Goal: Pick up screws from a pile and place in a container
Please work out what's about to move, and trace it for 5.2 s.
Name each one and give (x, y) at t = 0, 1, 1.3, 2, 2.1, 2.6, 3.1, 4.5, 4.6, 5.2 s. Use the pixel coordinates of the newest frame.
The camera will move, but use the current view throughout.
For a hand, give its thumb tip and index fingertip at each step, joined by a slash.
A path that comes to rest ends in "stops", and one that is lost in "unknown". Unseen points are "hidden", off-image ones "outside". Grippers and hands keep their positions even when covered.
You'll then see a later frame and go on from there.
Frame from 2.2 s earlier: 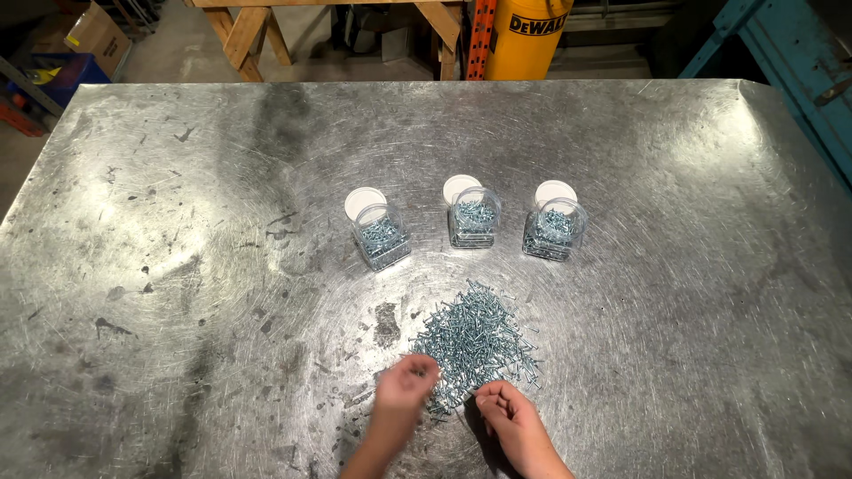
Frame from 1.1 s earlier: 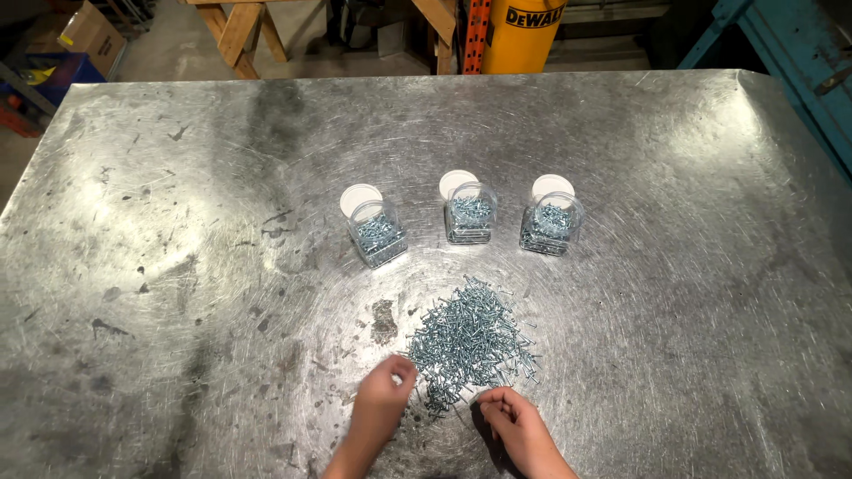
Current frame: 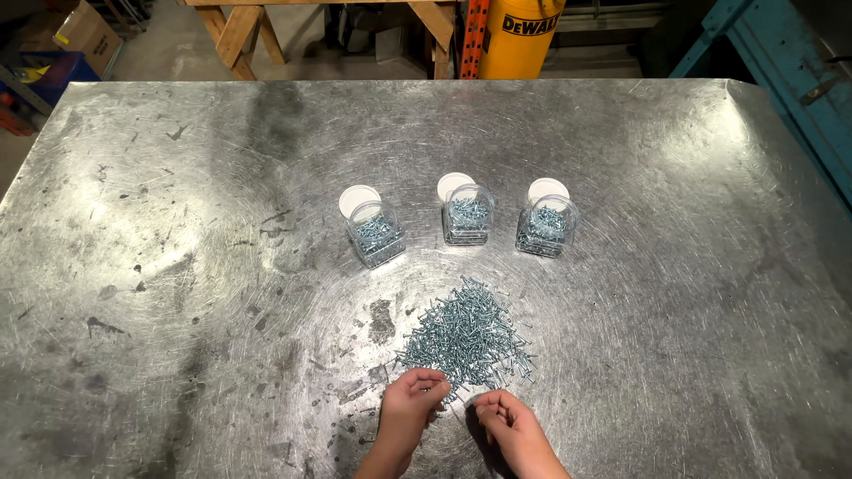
small silver screw: (445, 382) (454, 351) (461, 232) hidden hidden hidden hidden hidden hidden hidden
small silver screw: hidden hidden hidden hidden hidden (404, 376) (414, 371) (477, 368) (482, 329) (546, 217)
left hand: (449, 388)/(447, 383) (456, 351)/(456, 359) (458, 234)/(461, 238) (419, 326)/(416, 341) (410, 368)/(413, 367) (380, 415)/(405, 398) (418, 383)/(417, 371) (477, 365)/(480, 377) (481, 332)/(483, 345) (543, 217)/(541, 217)
right hand: (480, 410)/(473, 408) (482, 391)/(472, 383) (483, 395)/(475, 388) (487, 404)/(475, 397) (483, 407)/(472, 400) (475, 418)/(466, 412) (472, 420)/(464, 414) (497, 392)/(490, 379) (500, 393)/(493, 381) (497, 411)/(489, 399)

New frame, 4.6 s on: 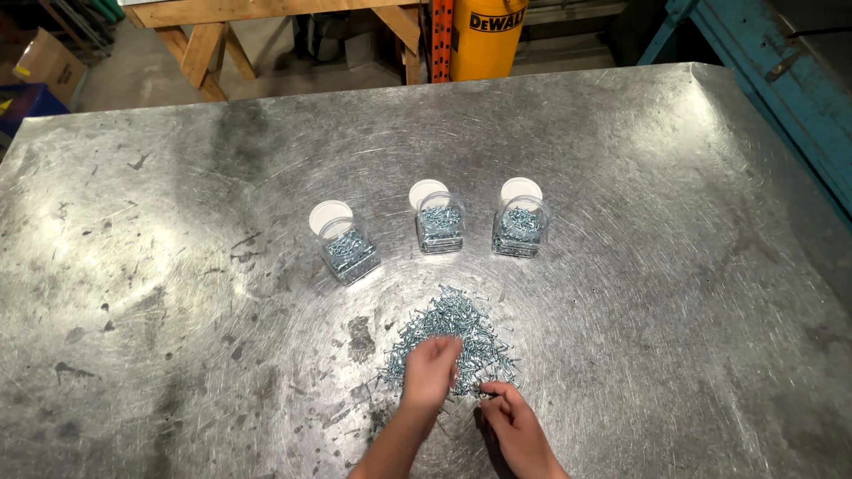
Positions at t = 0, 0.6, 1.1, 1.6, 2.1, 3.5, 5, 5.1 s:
small silver screw: (459, 341) (517, 220) hidden hidden hidden hidden hidden hidden
small silver screw: hidden hidden hidden (488, 375) (486, 394) (339, 284) hidden hidden
left hand: (459, 343)/(462, 357) (514, 220)/(512, 220) (440, 363)/(443, 368) (436, 435)/(444, 434) (445, 423)/(451, 426) (340, 290)/(346, 292) (432, 407)/(424, 405) (430, 406)/(425, 407)
right hand: (484, 403)/(477, 390) (484, 421)/(475, 409) (504, 411)/(501, 408) (489, 380)/(491, 378) (481, 401)/(483, 400) (465, 418)/(458, 414) stops

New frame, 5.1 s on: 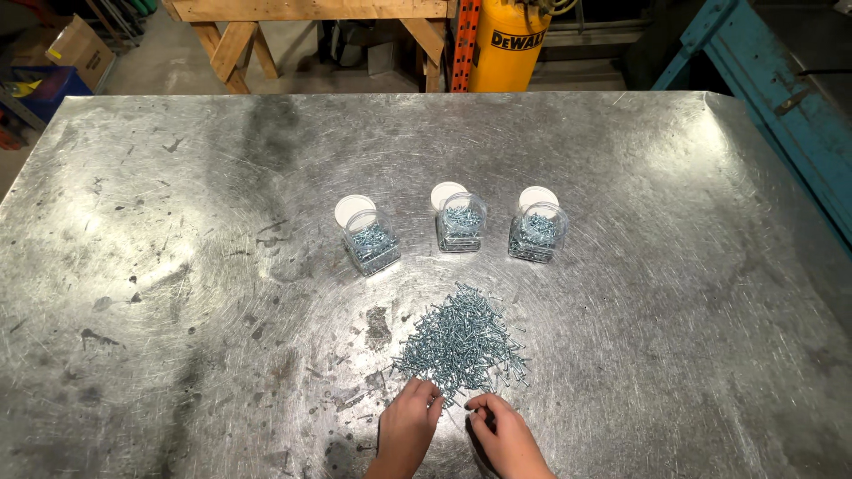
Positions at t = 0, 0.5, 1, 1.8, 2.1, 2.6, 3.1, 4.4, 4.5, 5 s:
small silver screw: (437, 392) (436, 384) (461, 393) (481, 218) hidden hidden hidden hidden hidden hidden
small silver screw: hidden hidden hidden hidden hidden (474, 384) (472, 388) (546, 289) (557, 259) (556, 232)
left hand: (441, 399)/(435, 400) (440, 385)/(439, 384) (457, 396)/(457, 396) (429, 406)/(431, 430) (415, 401)/(427, 420) (424, 390)/(438, 404) (426, 395)/(439, 410) (434, 399)/(439, 420) (431, 400)/(437, 421) (428, 397)/(434, 413)
right hand: (473, 416)/(467, 411) (471, 412)/(464, 406) (469, 397)/(465, 395) (482, 221)/(481, 226) (490, 237)/(491, 229) (473, 390)/(477, 387) (469, 394)/(475, 395) (544, 294)/(539, 296) (555, 264)/(555, 267) (559, 235)/(561, 239)

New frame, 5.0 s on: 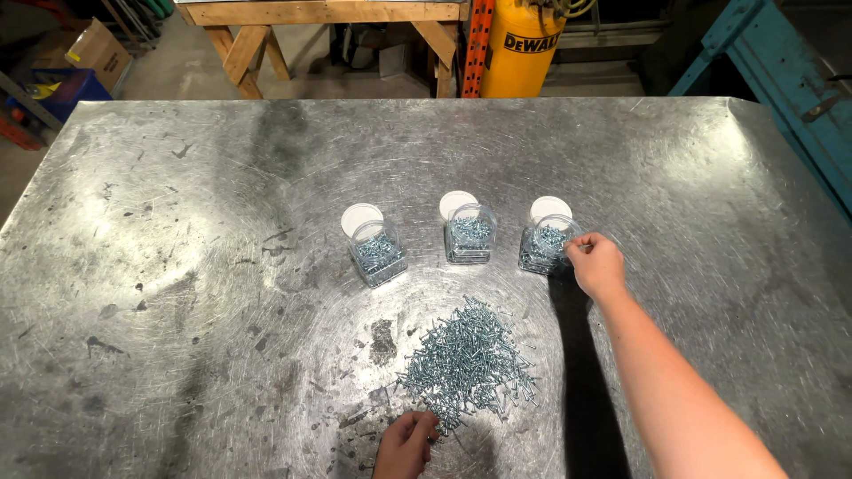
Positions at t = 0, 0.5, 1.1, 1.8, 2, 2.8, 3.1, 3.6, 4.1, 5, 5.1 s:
small silver screw: hidden (518, 389) (499, 416) (468, 429) (467, 424) (465, 425) (487, 406) (570, 249) hidden hidden hidden
left hand: (431, 414)/(436, 430) (439, 415)/(445, 435) (452, 429)/(457, 433) (462, 427)/(464, 434) (461, 426)/(465, 430) (460, 426)/(462, 429) (457, 425)/(458, 419) (443, 422)/(447, 429) (437, 422)/(443, 437) (446, 425)/(452, 439) (447, 424)/(454, 437)
right hand: (569, 247)/(571, 251) (516, 393)/(520, 392) (497, 422)/(495, 422) (472, 433)/(471, 430) (473, 425)/(472, 439) (472, 431)/(469, 430) (488, 411)/(485, 409) (576, 251)/(577, 253) (569, 305)/(568, 300) (534, 406)/(540, 413) (535, 407)/(543, 415)

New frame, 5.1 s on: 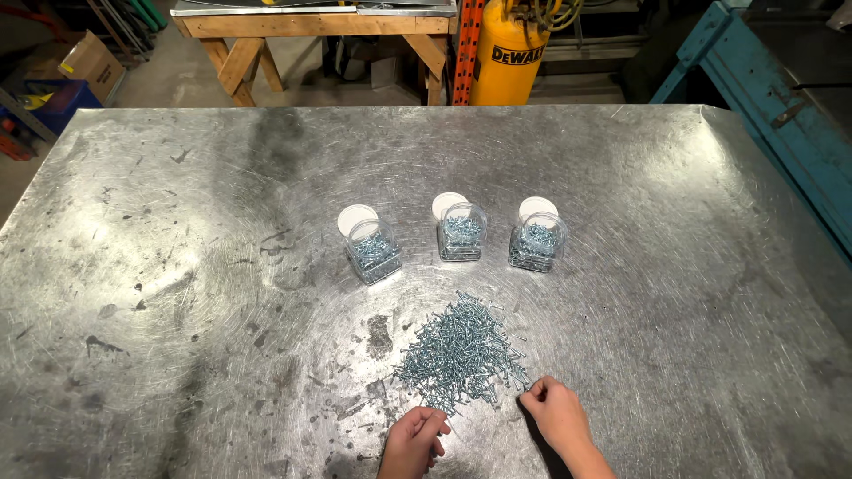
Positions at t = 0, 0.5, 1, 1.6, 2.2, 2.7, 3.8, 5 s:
small silver screw: (526, 390) (515, 393) (470, 426) (471, 422) (469, 424) (534, 335) hidden hidden
small silver screw: hidden hidden hidden hidden hidden hidden (541, 392) (473, 422)
left hand: (442, 414)/(448, 426) (452, 417)/(458, 429) (465, 428)/(467, 428) (467, 426)/(467, 426) (463, 424)/(465, 430) (451, 415)/(455, 427) (451, 422)/(455, 431) (470, 428)/(469, 425)
right hand: (527, 397)/(534, 405) (524, 404)/(512, 394) (472, 437)/(471, 431) (472, 429)/(473, 426) (473, 430)/(470, 425) (537, 333)/(532, 336) (539, 396)/(548, 396) (477, 426)/(477, 423)

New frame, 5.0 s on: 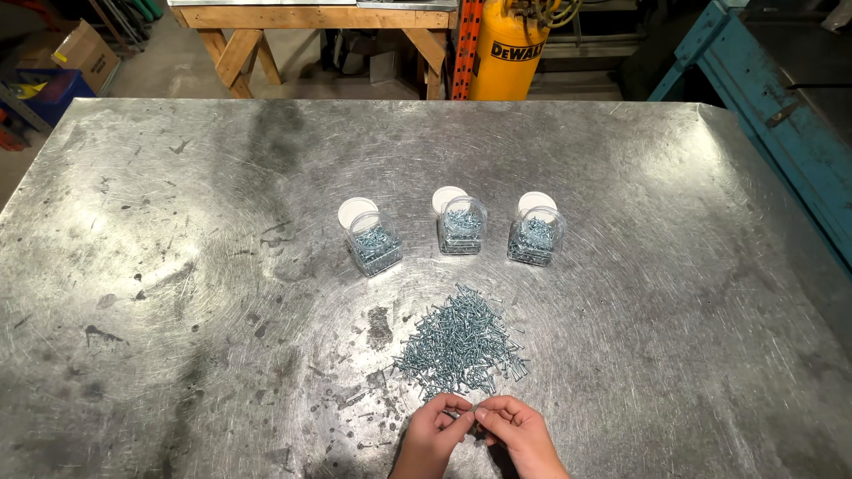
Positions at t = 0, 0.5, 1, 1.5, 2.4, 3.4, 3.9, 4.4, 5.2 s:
small silver screw: (474, 410) (470, 413) (468, 412) (420, 373) hidden hidden hidden hidden hidden
small silver screw: hidden hidden hidden hidden hidden (444, 417) (447, 418) (444, 406) (416, 376)
left hand: (471, 416)/(470, 413) (464, 416)/(464, 411) (461, 418)/(462, 413) (420, 376)/(421, 376) (362, 259)/(363, 259) (426, 419)/(421, 412) (425, 415)/(422, 415) (444, 415)/(444, 411) (414, 378)/(415, 375)
right hand: (478, 414)/(477, 412) (475, 420)/(473, 417) (475, 418)/(472, 425) (476, 413)/(465, 414) (480, 426)/(472, 422) (445, 424)/(450, 422) (452, 426)/(451, 421) (448, 411)/(442, 404) (457, 413)/(462, 424)

